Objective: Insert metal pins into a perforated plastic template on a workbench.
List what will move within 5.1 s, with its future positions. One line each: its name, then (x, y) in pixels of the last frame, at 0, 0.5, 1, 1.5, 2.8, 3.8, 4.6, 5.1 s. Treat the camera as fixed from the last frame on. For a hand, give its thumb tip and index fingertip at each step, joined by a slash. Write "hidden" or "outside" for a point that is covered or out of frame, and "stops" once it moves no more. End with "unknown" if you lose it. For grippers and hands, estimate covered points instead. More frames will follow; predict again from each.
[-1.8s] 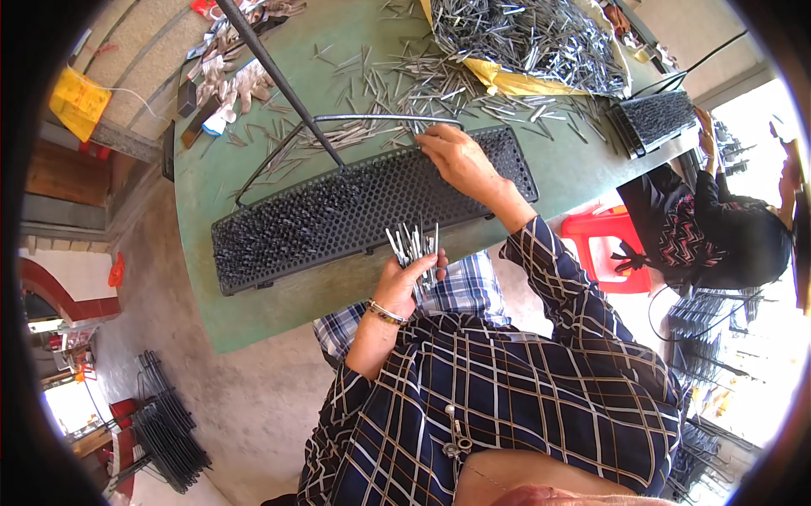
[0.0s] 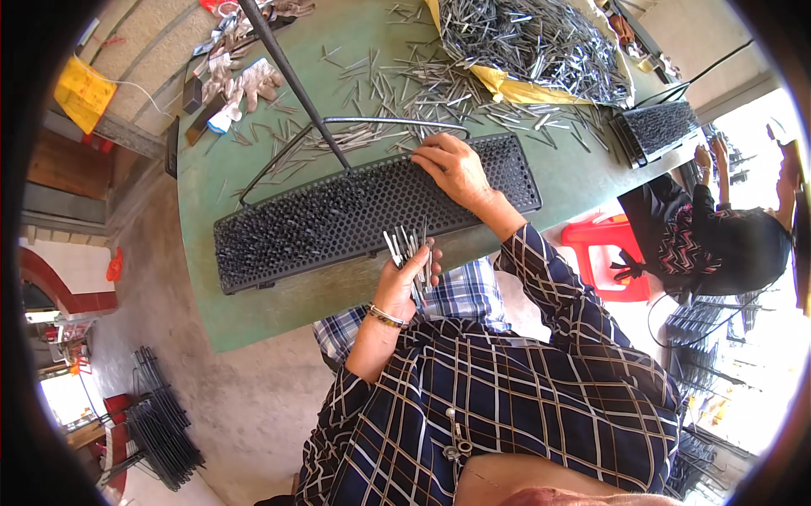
thin metal pin: hidden (417, 224) (430, 139) hidden hidden hidden hidden hidden
thin metal pin: hidden hidden hidden hidden hidden (407, 240) (403, 150) (408, 149)
left hand: (424, 249)/(431, 244) (421, 243)/(427, 236) (435, 255)/(438, 250) (423, 249)/(426, 243) (421, 253)/(424, 247) (419, 245)/(416, 236) (423, 250)/(420, 242) (425, 253)/(426, 247)
right hand: (419, 162)/(418, 151) (422, 201)/(421, 198) (439, 145)/(437, 135) (422, 192)/(428, 185) (399, 163)/(396, 151) (416, 236)/(414, 231) (418, 156)/(413, 147) (422, 155)/(417, 146)

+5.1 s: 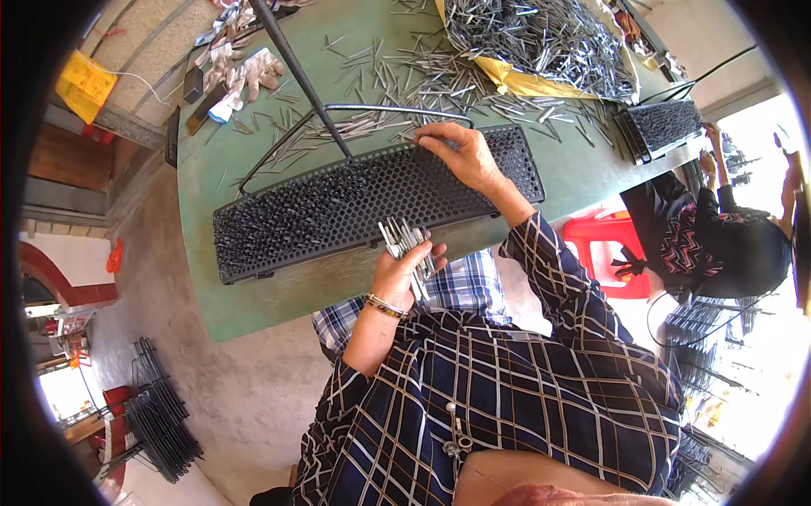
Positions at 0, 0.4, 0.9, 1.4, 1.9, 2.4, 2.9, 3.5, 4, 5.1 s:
thin metal pin: hidden hidden hidden hidden hidden (423, 224) (427, 216) (422, 133) (409, 145) hidden
right hand: (424, 144)/(419, 135) (423, 151)/(420, 141) (419, 155)/(414, 143) (421, 154)/(418, 143) (430, 145)/(425, 133) (428, 212)/(420, 199) (433, 196)/(428, 186) (431, 142)/(428, 132) (423, 155)/(419, 147) (417, 159)/(415, 154)

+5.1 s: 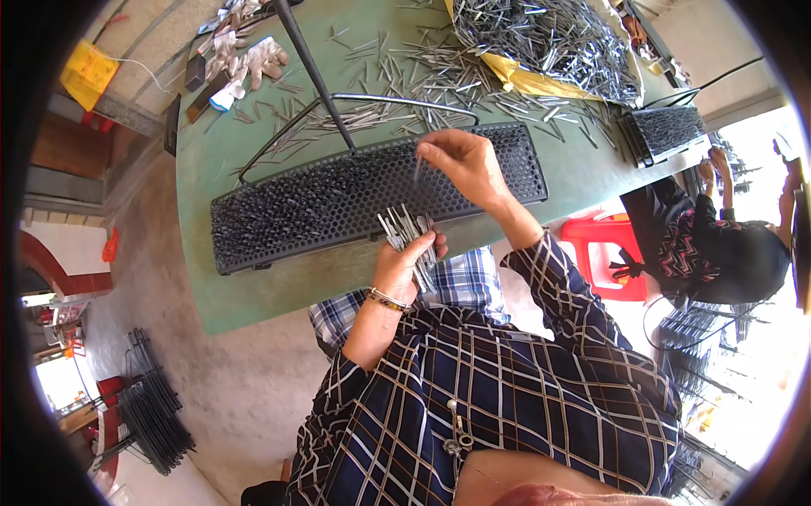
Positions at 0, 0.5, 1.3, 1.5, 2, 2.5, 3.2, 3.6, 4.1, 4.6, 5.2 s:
bundle of metal pins: (409, 239) (408, 243) (403, 240) (400, 240) (393, 235) (398, 240) (402, 240) (403, 238) (397, 239) (394, 237) (406, 241)
thin metal pin: (417, 170) (385, 154) hidden hidden hidden hidden hidden hidden hidden hidden hidden
thin metal pin: hidden hidden hidden hidden (410, 217) (391, 140) hidden hidden hidden hidden hidden
thin metal pin: hidden hidden hidden hidden hidden hidden hidden hidden hidden (407, 220) (397, 139)
left hand: (429, 234)/(430, 228) (427, 239)/(430, 234) (421, 236)/(425, 229) (418, 235)/(422, 227) (412, 230)/(414, 221) (418, 235)/(419, 227) (419, 237)/(424, 229) (423, 236)/(425, 227) (417, 237)/(418, 225) (417, 230)/(418, 218) (425, 237)/(425, 230)
right hand: (423, 152)/(421, 147) (394, 155)/(394, 144) (384, 169)/(387, 161) (394, 166)/(396, 156) (409, 205)/(409, 201) (399, 142)/(401, 133) (396, 158)/(396, 146) (399, 158)/(396, 146) (397, 166)/(389, 151) (415, 213)/(416, 211) (405, 147)/(407, 134)

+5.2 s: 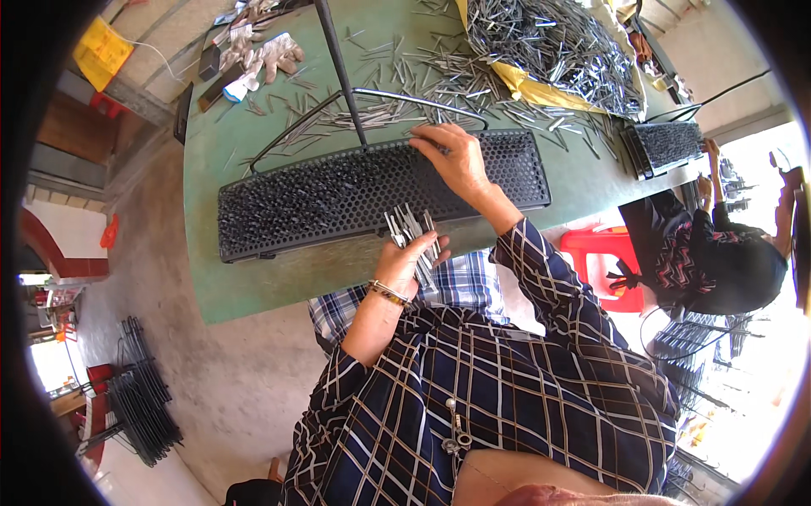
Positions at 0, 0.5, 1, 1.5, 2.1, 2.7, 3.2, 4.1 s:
bundle of metal pins: (413, 238) (404, 236) (411, 231) (410, 237) (414, 234) (413, 236) (401, 234) (396, 232)
thin metal pin: hidden (423, 214) (440, 159) (429, 135) (433, 134) hidden hidden hidden
left hand: (432, 234)/(432, 228) (428, 231)/(424, 226) (432, 226)/(432, 220) (432, 231)/(433, 225) (432, 232)/(437, 228) (427, 231)/(433, 228) (418, 225)/(423, 219) (413, 222)/(418, 219)
right hand: (418, 145)/(420, 133) (422, 190)/(423, 182) (444, 156)/(442, 147) (438, 143)/(437, 131) (441, 143)/(439, 133) (435, 154)/(435, 142) (420, 188)/(420, 185) (412, 214)/(416, 208)

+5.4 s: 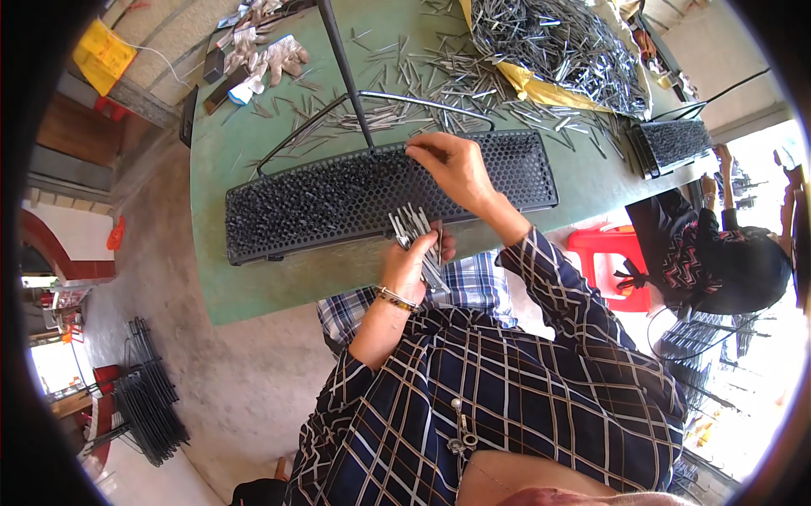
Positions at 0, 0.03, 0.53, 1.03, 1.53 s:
thin metal pin: hidden hidden hidden (438, 226) (414, 139)
right hand: (413, 158)/(414, 151) (412, 155)/(412, 148) (412, 164)/(411, 154) (435, 205)/(433, 199) (418, 149)/(420, 138)

